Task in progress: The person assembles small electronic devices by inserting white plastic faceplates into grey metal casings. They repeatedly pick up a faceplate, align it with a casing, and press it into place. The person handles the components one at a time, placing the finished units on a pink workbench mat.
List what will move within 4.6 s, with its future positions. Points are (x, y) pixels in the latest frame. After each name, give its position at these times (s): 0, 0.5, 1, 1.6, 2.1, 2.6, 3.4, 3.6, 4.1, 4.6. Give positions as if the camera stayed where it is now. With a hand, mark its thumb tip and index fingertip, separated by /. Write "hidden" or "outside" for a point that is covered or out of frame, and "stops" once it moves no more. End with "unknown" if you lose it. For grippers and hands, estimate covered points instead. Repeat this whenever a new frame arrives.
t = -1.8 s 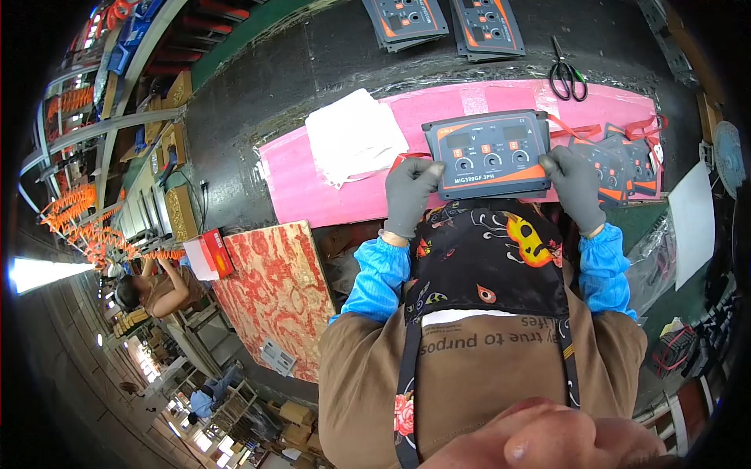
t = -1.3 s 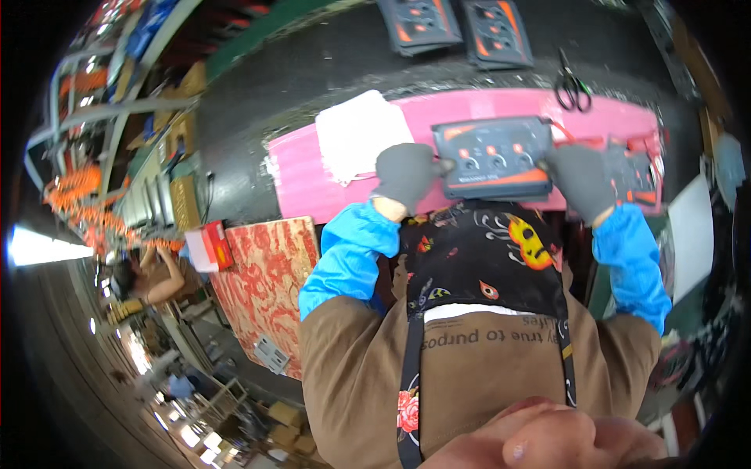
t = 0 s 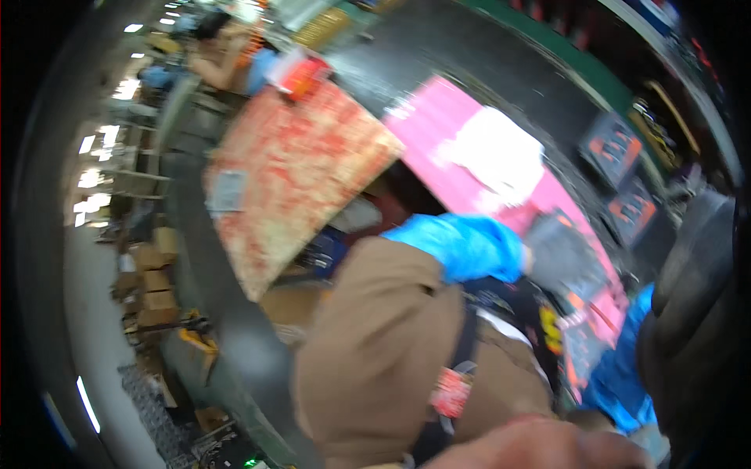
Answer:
grey metal casing with printed faceplate: (563, 260) (613, 253) (609, 272) (649, 276) (649, 215) (656, 221) stops
grey metal casing: hidden hidden (588, 266) (588, 266) (588, 266) (588, 266) (588, 266) (588, 266) (587, 273) (612, 273)
grey and orange faceplate: hidden hidden hidden hidden hidden hidden hidden (583, 340) (592, 348) (622, 286)
left hand: (565, 301)/(590, 278) (535, 279)/(568, 243) (525, 274)/(555, 267) (570, 177)/(575, 176) (536, 212)/(540, 211) (646, 258)/(678, 255) (693, 216)/(718, 204) (609, 202)/(626, 187) (556, 283)/(568, 275) (608, 321)/(603, 318)
right hand: (676, 292)/(679, 282) (586, 309)/(615, 277) (566, 321)/(584, 304) (628, 294)/(616, 290) (637, 237)/(635, 232) (625, 318)/(637, 318) (563, 325)/(591, 317) (562, 339)/(584, 321) (577, 352)/(588, 340) (606, 320)/(630, 308)

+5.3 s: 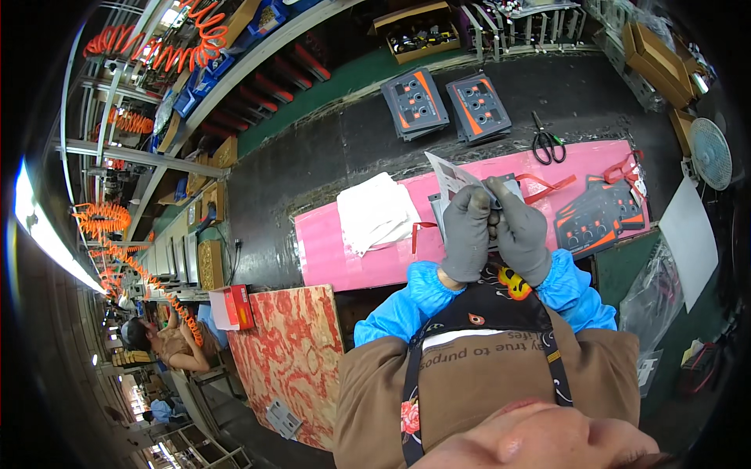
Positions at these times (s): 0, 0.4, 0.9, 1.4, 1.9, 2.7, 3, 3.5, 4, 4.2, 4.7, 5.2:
grey and orange faceplate: (460, 182) (463, 177) (463, 180) (493, 187) (532, 145) (461, 170) (487, 168) (486, 217) (488, 220) stops
white backing sheet: (448, 177) (452, 172) (454, 175) (461, 201) (389, 187) (376, 210) stops
left hand: (481, 193)/(493, 206) (485, 190)/(492, 199) (484, 195)/(482, 199) (428, 196)/(443, 209) (369, 206)/(372, 212) (457, 174)/(451, 184) (443, 191)/(440, 198) (442, 227)/(442, 234) (447, 230)/(445, 236) stops
right hand: (505, 215)/(490, 179) (501, 209)/(493, 175) (500, 209)/(491, 176) (523, 168)/(506, 180) (581, 154)/(570, 150) (477, 225)/(467, 215) (544, 159)/(541, 153) (533, 215)/(535, 219) stops

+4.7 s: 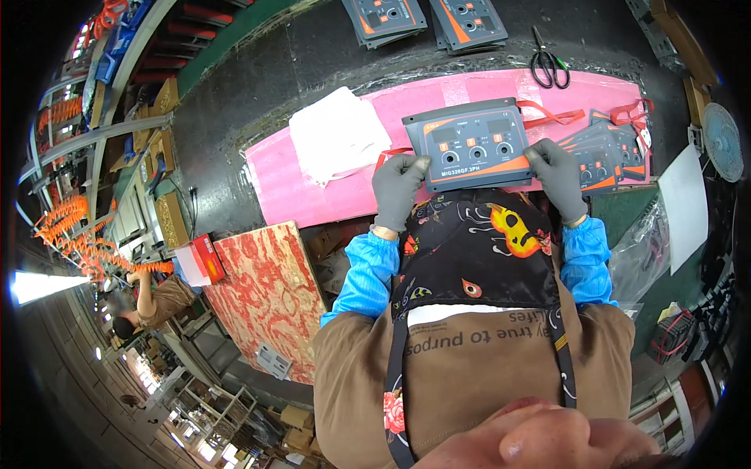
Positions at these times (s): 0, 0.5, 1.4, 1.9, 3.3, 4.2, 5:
grey metal casing: (466, 143) (466, 143) (466, 143) (470, 142) (466, 11) stops
grey and orange faceplate: (474, 147) (476, 146) (473, 147) (474, 144) (466, 11) stops
grey metal casing: hidden hidden hidden hidden (467, 148) (480, 138) (462, 149)
grey and orange faceplate: hidden hidden hidden hidden (608, 158) (653, 151) (529, 101)
right hand: (531, 153)/(531, 154) (530, 153)/(532, 154) (530, 153)/(534, 156) (529, 153)/(540, 145) (553, 162)/(553, 141) (660, 190)/(667, 174) (565, 146)/(575, 105)

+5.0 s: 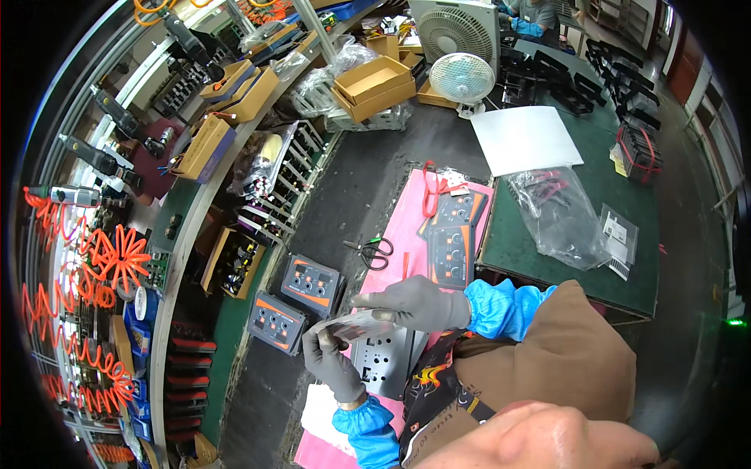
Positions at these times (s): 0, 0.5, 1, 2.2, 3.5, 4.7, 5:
grey and orange faceplate: (352, 321) (337, 330) (333, 337) (329, 332) (352, 296) (344, 312) (348, 282)
white backing sheet: (350, 327) hidden hidden (321, 337) (347, 294) (306, 376) (322, 408)
left hand: (321, 330)/(330, 328) (356, 341)/(354, 325) (348, 343)/(353, 335) (351, 332)/(359, 329) (300, 428)/(312, 430) (298, 399)/(309, 385) (315, 420)/(317, 424)
right hand: (382, 319)/(356, 303) (365, 335)/(339, 318) (370, 346)/(343, 330) (373, 332)/(339, 320) (379, 259)/(373, 267) (372, 278)/(367, 286) (384, 249)/(377, 248)

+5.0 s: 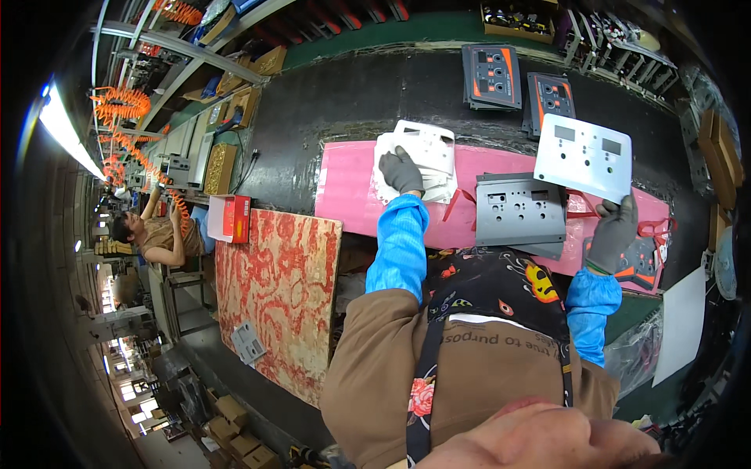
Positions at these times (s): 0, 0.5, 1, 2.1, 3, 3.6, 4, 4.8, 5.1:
grey and orange faceplate: (583, 157) (588, 159) (568, 140) (522, 212) stops
left hand: (400, 148)/(392, 151) (459, 106)/(435, 94) (530, 149)/(522, 150) (481, 215)/(476, 221) (481, 217)/(477, 221) (481, 218)/(477, 221) (481, 218)/(478, 221) (480, 219)/(476, 223) (484, 220)/(466, 223)
right hand: (630, 200)/(624, 188) (619, 201)/(624, 188) (567, 196)/(596, 177) (566, 226)/(568, 230) (566, 227)/(567, 228) (565, 228)/(566, 229) stops

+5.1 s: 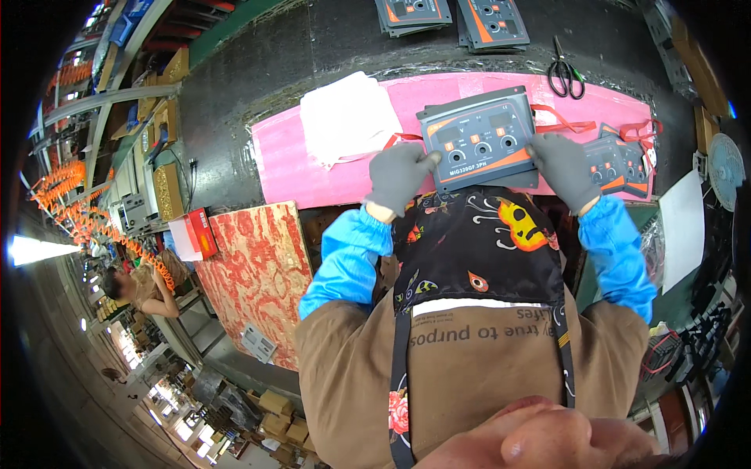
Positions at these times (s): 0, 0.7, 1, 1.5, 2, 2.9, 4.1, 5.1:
grey metal casing: (478, 137) (480, 136) (480, 132) (478, 130) (448, 160) (489, 13) (509, 21) (509, 21)
grey and orange faceplate: (480, 142) (485, 143) (484, 138) (482, 136) (452, 157) (491, 12) (507, 20) (507, 20)
grey and orange faceplate: (604, 165) (604, 165) (604, 165) (604, 165) (604, 165) (604, 165) (593, 168) (592, 175)
left hand: (437, 160)/(418, 168) (450, 146)/(425, 110) (434, 131)/(418, 114) (442, 118)/(421, 98) (385, 115)/(369, 94) (390, 153)/(381, 133) (427, 149)/(414, 120) (430, 159)/(422, 132)
right hand: (533, 153)/(538, 149) (530, 130)/(535, 105) (530, 117)/(533, 111) (526, 109)/(527, 95) (498, 199)/(488, 174) (491, 63)/(475, 38) (567, 198)/(578, 180) (583, 173)/(588, 159)

